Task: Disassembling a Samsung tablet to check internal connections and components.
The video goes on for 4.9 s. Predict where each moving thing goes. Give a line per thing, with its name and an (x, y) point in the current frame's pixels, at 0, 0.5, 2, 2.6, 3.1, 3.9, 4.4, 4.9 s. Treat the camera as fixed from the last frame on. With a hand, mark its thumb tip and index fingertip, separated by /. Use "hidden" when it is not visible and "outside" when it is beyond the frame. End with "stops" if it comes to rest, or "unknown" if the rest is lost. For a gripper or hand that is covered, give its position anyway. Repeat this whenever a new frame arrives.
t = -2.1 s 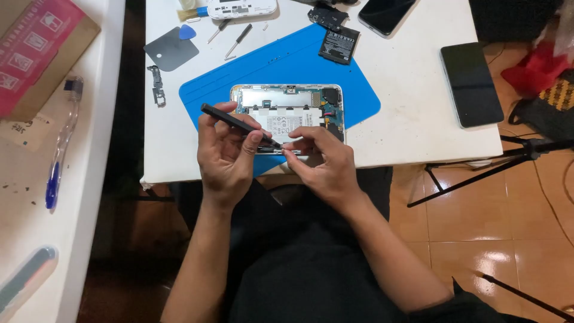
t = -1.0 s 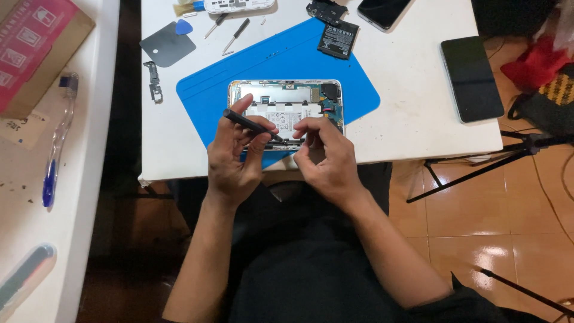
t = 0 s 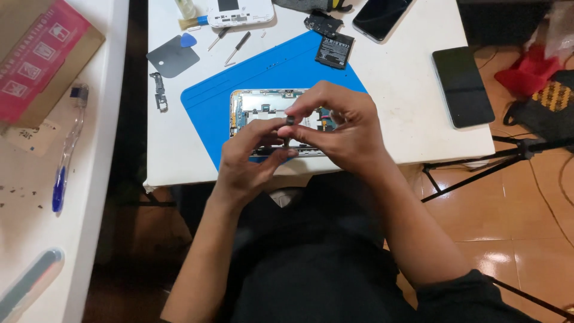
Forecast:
left hand: (295, 152)/(286, 121) (286, 139)/(292, 128) (283, 140)/(296, 134) (292, 143)/(299, 128) (291, 138)/(298, 138) (305, 135)/(304, 119) (298, 141)/(296, 121) (299, 147)/(299, 129)
right hand: (281, 134)/(290, 111) (268, 130)/(270, 113) (291, 125)/(285, 110) (287, 128)/(277, 117) (280, 128)/(275, 109) (294, 126)/(299, 108) (296, 126)/(292, 114) (283, 142)/(285, 130)

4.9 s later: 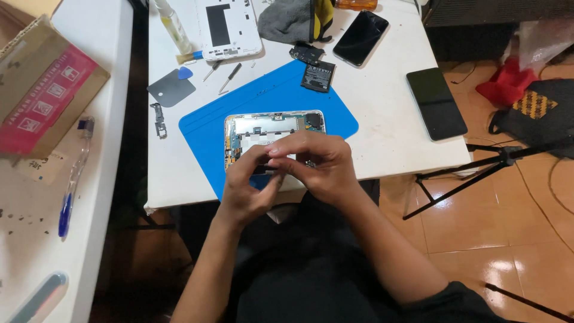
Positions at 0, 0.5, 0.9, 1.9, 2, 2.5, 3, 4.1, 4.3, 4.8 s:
black precision screwdriver: (272, 160) (270, 161) (268, 164) (282, 149) (282, 147) (247, 137) (237, 122) (222, 113) stops
left hand: (285, 166)/(284, 150) (281, 166)/(284, 157) (281, 165)/(283, 159) (282, 158)/(287, 146) (287, 166)/(285, 148) (262, 153)/(255, 126) (217, 141)/(223, 119) (222, 143)/(227, 129) stops
right hand: (269, 162)/(269, 152) (272, 161)/(273, 154) (267, 170)/(269, 163) (279, 146)/(284, 131) (279, 147)/(285, 132) (305, 133)/(303, 137) (289, 154)/(287, 127) unknown

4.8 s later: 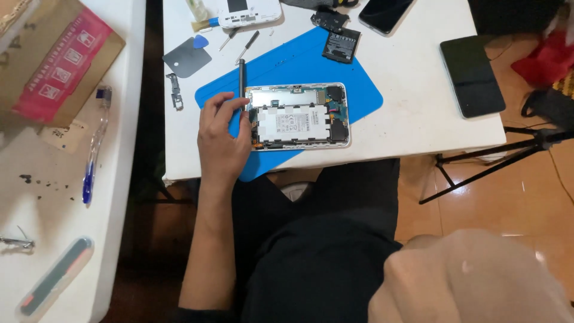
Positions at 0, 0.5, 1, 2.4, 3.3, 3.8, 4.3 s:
black precision screwdriver: (242, 85) (245, 86) (245, 87) (245, 87) (248, 88) (255, 89) (266, 100)
right hand: outside (302, 29)/(284, 44) outside/(443, 256) (308, 116)/(307, 107) stops

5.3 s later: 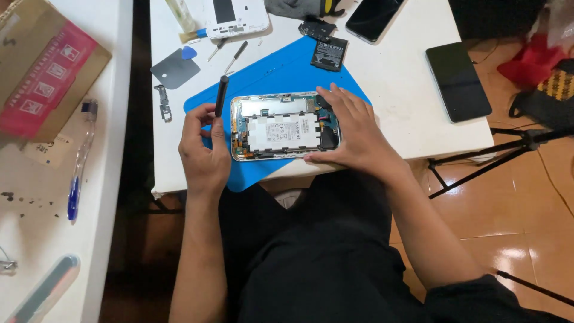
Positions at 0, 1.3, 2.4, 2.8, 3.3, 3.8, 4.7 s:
black precision screwdriver: (220, 100) (293, 100) (333, 78) (338, 91) (345, 97) (332, 96) (337, 99)
left hand: (216, 121)/(218, 109) (289, 117)/(285, 116) (323, 110)/(321, 101) (329, 114)/(321, 109) (329, 115)/(326, 106) (326, 113)/(320, 113) (324, 111)/(321, 112)
right hand: (306, 161)/(317, 93) (355, 112)/(338, 108) (349, 117)/(338, 112) (347, 116)/(338, 112) (353, 112)/(343, 107) (349, 121)/(333, 113) (348, 120)/(334, 114)

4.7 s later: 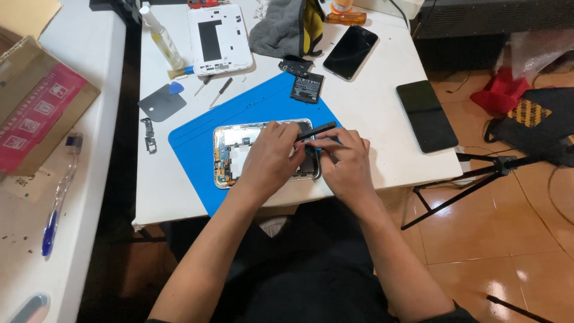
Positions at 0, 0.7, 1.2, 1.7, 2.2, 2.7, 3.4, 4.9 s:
black precision screwdriver: (312, 132) (310, 130) (301, 124) (310, 129) (307, 130) (303, 130) (306, 129) (287, 121)
left hand: (301, 143)/(297, 144) (299, 146)/(298, 146) (297, 142)/(294, 142) (302, 146)/(296, 146) (302, 147)/(297, 144) (302, 144)/(294, 144) (304, 142)/(296, 145) (292, 130)/(291, 138)

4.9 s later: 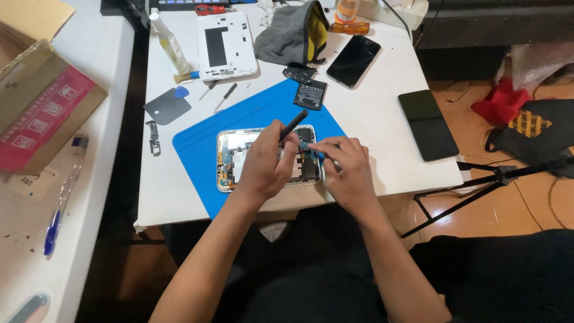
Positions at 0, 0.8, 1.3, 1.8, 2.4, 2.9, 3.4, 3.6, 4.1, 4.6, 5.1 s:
black precision screwdriver: (290, 127) (270, 155) (212, 173) (233, 135) (202, 172) (210, 156) (181, 142) (192, 142) (178, 144) (185, 145) (221, 64)
small black phone battery: (310, 94) (310, 94) (310, 94) (310, 94) (310, 94) (310, 94) (310, 94) (308, 95) (317, 94) (308, 109) hidden
left hand: (295, 137)/(293, 144) (292, 139)/(298, 135) (227, 156)/(233, 152) (249, 134)/(249, 131) (216, 155)/(225, 143) (240, 153)/(250, 158) (212, 144)/(209, 134) (219, 145)/(216, 138) (201, 146)/(203, 139) (205, 145)/(209, 140) (238, 70)/(239, 72)
right hand: (328, 157)/(310, 148) (327, 157)/(310, 151) (275, 202)/(272, 159) (291, 160)/(285, 141) (308, 150)/(305, 145) (299, 169)/(298, 144) (304, 140)/(303, 126) (304, 114)/(305, 88) (313, 111)/(314, 91) (302, 117)/(303, 101) (273, 104)/(270, 96)

